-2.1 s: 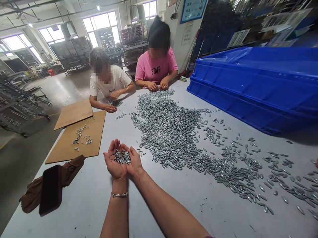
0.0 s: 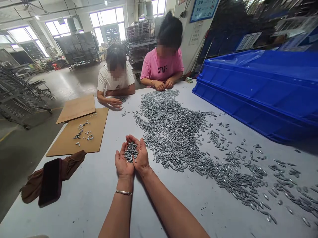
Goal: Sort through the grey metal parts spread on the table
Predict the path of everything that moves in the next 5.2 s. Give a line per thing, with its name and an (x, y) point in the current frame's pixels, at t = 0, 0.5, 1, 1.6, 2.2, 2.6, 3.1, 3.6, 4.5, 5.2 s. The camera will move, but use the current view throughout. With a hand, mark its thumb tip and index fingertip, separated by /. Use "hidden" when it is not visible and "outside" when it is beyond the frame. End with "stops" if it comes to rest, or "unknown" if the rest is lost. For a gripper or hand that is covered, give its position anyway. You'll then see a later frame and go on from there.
handful of grey metal parts: (131, 152) (129, 155) (125, 154) (122, 153) (124, 155) (128, 156) (131, 151) (129, 153) (128, 156) (123, 154)
left hand: (118, 150)/(124, 143) (125, 150)/(128, 144) (119, 150)/(120, 143) (110, 147)/(116, 140) (103, 149)/(117, 138) (110, 149)/(122, 139) (114, 148)/(120, 143) (115, 151)/(121, 143) (122, 151)/(126, 146) (115, 150)/(118, 143)

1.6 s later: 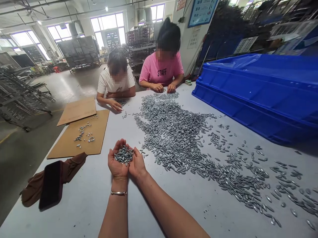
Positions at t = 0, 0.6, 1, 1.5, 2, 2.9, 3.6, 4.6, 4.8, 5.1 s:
handful of grey metal parts: (123, 155) (125, 157) (130, 158) (133, 153) (130, 155) (130, 158) (125, 156) (130, 157) stops
left hand: (112, 149)/(118, 142) (105, 151)/(119, 140) (112, 151)/(124, 141) (116, 150)/(122, 145) (117, 153)/(122, 145) (124, 153)/(127, 148) (116, 151)/(119, 145) unknown
right hand: (133, 147)/(128, 145) (127, 148)/(125, 146) (128, 148)/(127, 147) (136, 143)/(131, 141) (143, 140)/(132, 139) (137, 144)/(128, 138) (140, 144)/(132, 144) (130, 149)/(126, 147) (129, 149)/(126, 147) (132, 148)/(129, 145)

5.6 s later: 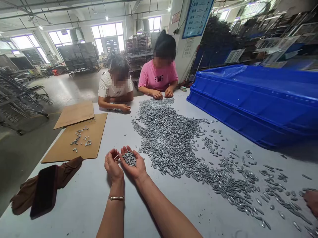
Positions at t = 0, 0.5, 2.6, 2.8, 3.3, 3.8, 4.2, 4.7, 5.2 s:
left hand: (110, 153)/(114, 151) (115, 152)/(117, 151) (130, 168)/(128, 166) (129, 168)/(128, 167) (124, 171)/(127, 169) (124, 170)/(128, 171) (124, 169)/(127, 169) (123, 169)/(126, 168) (124, 167)/(125, 165)
right hand: (131, 151)/(128, 147) (132, 149)/(132, 151) outside (286, 77)/(283, 82) unknown

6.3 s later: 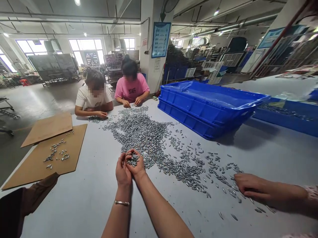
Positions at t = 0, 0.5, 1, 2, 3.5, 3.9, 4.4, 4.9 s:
handful of grey metal parts: (132, 160) (127, 162) (127, 162) (116, 165) (114, 164) (115, 163) (117, 163) (120, 163)
left hand: (121, 157)/(123, 155) (114, 159)/(118, 154) (116, 160)/(120, 156) (110, 159)/(112, 153) (99, 158)/(110, 150) (98, 158)/(110, 150) (103, 157)/(113, 149) (112, 158)/(113, 147)
right hand: (132, 150)/(133, 151) (129, 151)/(125, 150) (130, 150)/(125, 151) (132, 150)/(124, 151) (124, 155)/(117, 154) stops

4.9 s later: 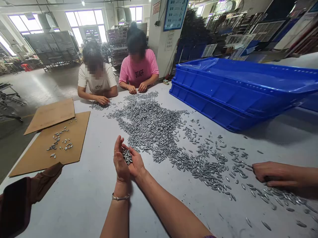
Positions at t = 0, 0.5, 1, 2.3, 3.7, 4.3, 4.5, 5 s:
handful of grey metal parts: (127, 156) (128, 152) (131, 151) (128, 153) (126, 158) (122, 155) stops
left hand: (116, 152)/(118, 139) (106, 151)/(115, 143) (115, 152)/(121, 145) (117, 152)/(122, 145) (123, 152)/(126, 146) (115, 151)/(116, 142) (114, 150)/(116, 141) (112, 150)/(114, 140)
right hand: (128, 147)/(123, 145) (132, 144)/(127, 141) (137, 141)/(129, 139) (137, 140)/(128, 139) (128, 149)/(127, 138) (136, 142)/(128, 142) (132, 143)/(126, 143) (132, 144)/(126, 144)

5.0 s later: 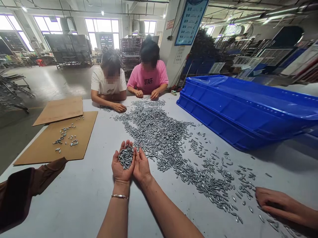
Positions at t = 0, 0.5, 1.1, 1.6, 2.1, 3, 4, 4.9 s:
handful of grey metal parts: (126, 157) (127, 158) (129, 158) (128, 158) (128, 158) (134, 159) (137, 155) (135, 155)
left hand: (119, 150)/(121, 141) (119, 149)/(124, 143) (125, 151)/(122, 143) (114, 148)/(124, 142) (111, 149)/(122, 142) (127, 150)/(132, 144) (120, 152)/(128, 146) (119, 154)/(127, 146)
right hand: (139, 148)/(133, 146) (139, 148)/(133, 147) (138, 149)/(132, 146) (137, 149)/(132, 147) (137, 149)/(132, 146) (135, 150)/(130, 148) (142, 145)/(137, 142) (146, 143)/(138, 141)

